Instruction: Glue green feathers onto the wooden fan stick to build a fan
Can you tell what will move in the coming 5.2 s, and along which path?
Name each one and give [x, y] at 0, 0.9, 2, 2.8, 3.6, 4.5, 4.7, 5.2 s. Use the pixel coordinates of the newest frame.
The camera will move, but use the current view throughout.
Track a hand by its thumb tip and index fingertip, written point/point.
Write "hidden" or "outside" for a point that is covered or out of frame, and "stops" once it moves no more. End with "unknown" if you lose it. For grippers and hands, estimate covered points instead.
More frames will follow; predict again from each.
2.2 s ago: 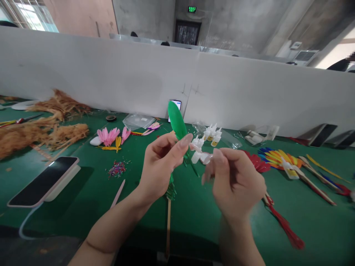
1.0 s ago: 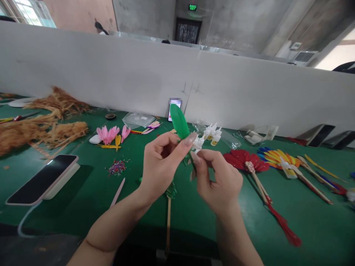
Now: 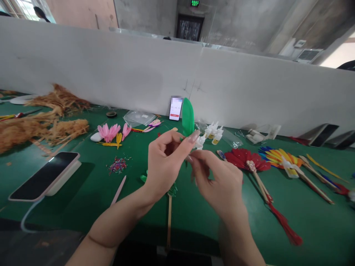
green feather: [188, 121] [181, 120] [62, 162] [99, 175] [151, 176] [188, 147] [191, 145] [193, 147]
left hand: [195, 136]/[188, 151] [188, 132]/[184, 148] [78, 167]/[76, 176] [107, 187]/[109, 191] [156, 194]/[152, 197] [190, 168]/[188, 177] [194, 163]/[185, 172] [196, 165]/[189, 174]
right hand: [192, 156]/[189, 161] [190, 156]/[188, 158] [114, 161]/[120, 163] [99, 210]/[100, 217] [149, 255]/[136, 228] [184, 196]/[178, 198] [191, 204]/[180, 196] [190, 211]/[183, 201]

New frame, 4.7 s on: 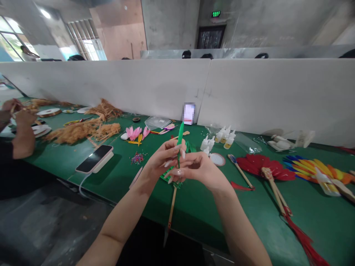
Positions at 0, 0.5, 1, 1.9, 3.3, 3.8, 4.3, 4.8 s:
left hand: [181, 148]/[178, 156] [181, 149]/[180, 157] [182, 152]/[172, 159] [188, 155]/[187, 161] [187, 137]/[182, 149] [178, 133]/[174, 145] [178, 132]/[175, 144] [184, 132]/[181, 142]
right hand: [174, 171]/[170, 169] [173, 175]/[172, 172] [179, 165]/[181, 172] [198, 174]/[194, 187] [188, 157]/[183, 162] [184, 150]/[182, 157] [181, 147]/[178, 152] [193, 146]/[190, 150]

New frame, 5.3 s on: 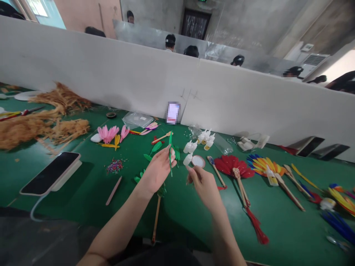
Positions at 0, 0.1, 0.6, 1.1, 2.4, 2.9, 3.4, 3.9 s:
green feather: [170, 146] [173, 146] [177, 153] [171, 164] [163, 176] [160, 173] [162, 171] [162, 171]
small white glue bottle with yellow label: [188, 159] [188, 159] [188, 159] [188, 159] [188, 159] [188, 159] [188, 157] [163, 178]
left hand: [172, 147]/[172, 154] [175, 149]/[176, 157] [182, 166]/[185, 168] [157, 140]/[161, 141] [158, 159]/[164, 158] [157, 154]/[158, 155] [147, 161]/[148, 161] [162, 163]/[168, 165]
right hand: [188, 169]/[189, 180] [189, 173]/[183, 178] [178, 169]/[178, 178] [173, 176]/[173, 184] [164, 191]/[161, 203] [167, 180]/[166, 180] [185, 158]/[188, 154] [168, 180]/[157, 176]

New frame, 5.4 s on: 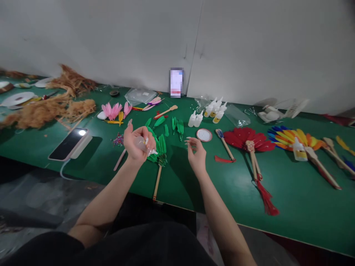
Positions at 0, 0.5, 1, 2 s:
small white glue bottle with yellow label: [142, 145] [153, 147] [154, 147] [159, 147]
left hand: [130, 122]/[144, 140] [150, 126]/[155, 142] [147, 124]/[157, 144] [153, 124]/[160, 142]

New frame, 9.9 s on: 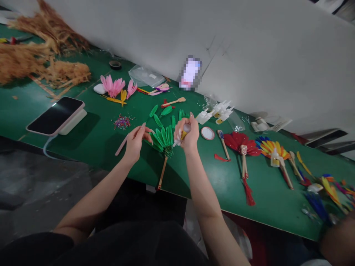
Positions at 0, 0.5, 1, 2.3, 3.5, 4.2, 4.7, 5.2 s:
small white glue bottle with yellow label: [183, 134] [183, 131] [184, 131] [179, 135] [179, 135] [173, 137] [165, 139] [165, 139]
left hand: [145, 125]/[151, 132] [146, 125]/[152, 131] [146, 124]/[152, 132] [146, 125]/[152, 133] [171, 141]/[169, 125] [174, 143]/[175, 132] [167, 143]/[164, 136] [167, 142]/[164, 135]
right hand: [196, 110]/[184, 131] [192, 109]/[183, 129] [193, 108]/[183, 130] [188, 112]/[176, 135] [183, 114]/[179, 113] [183, 116]/[170, 113] [164, 175]/[161, 168] [149, 187]/[152, 166]

